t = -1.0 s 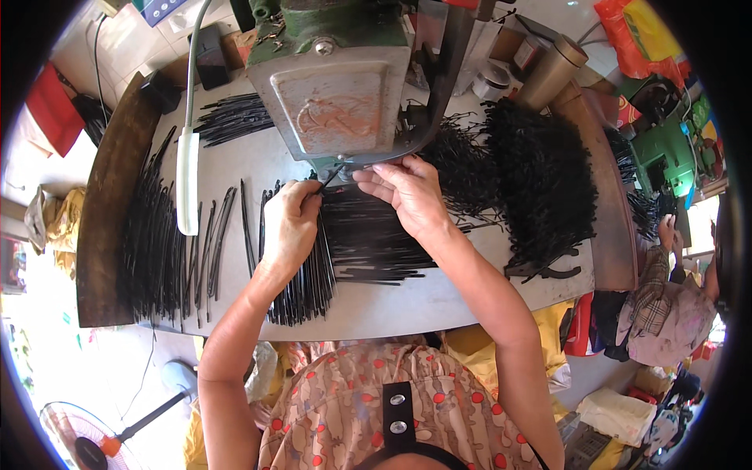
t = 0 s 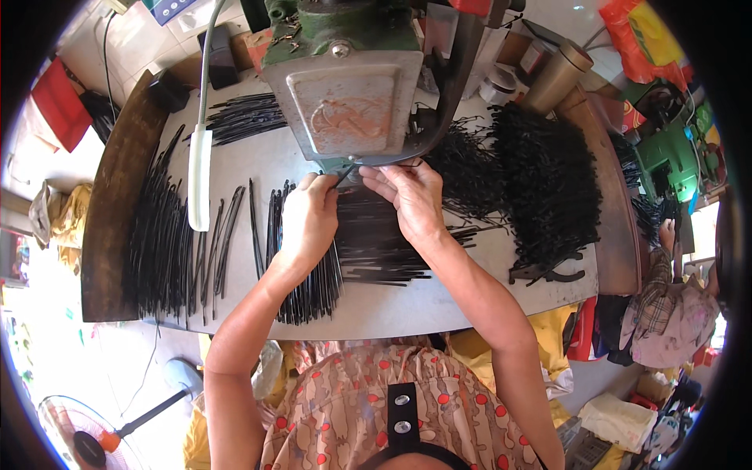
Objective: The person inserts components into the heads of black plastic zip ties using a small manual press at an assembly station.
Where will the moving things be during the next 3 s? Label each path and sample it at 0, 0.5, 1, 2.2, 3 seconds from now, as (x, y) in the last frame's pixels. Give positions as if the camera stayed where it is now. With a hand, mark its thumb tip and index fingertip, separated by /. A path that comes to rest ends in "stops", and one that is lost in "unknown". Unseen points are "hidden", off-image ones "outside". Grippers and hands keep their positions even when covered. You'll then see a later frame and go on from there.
black plastic zip tie: (254, 227) (254, 227) hidden (327, 185) (329, 185)
small bunch of black zip ties: (221, 244) (221, 244) (209, 264) hidden hidden
small black wire components: hidden hidden (460, 202) (395, 211) (392, 213)
left hand: (332, 192)/(334, 182) (358, 185)/(360, 192) (244, 231)/(229, 229) (318, 204)/(321, 185) (318, 202)/(325, 180)
right hand: (386, 160)/(382, 158) (389, 176)/(386, 176) (453, 178)/(455, 183) (375, 175)/(382, 194) (372, 176)/(377, 196)

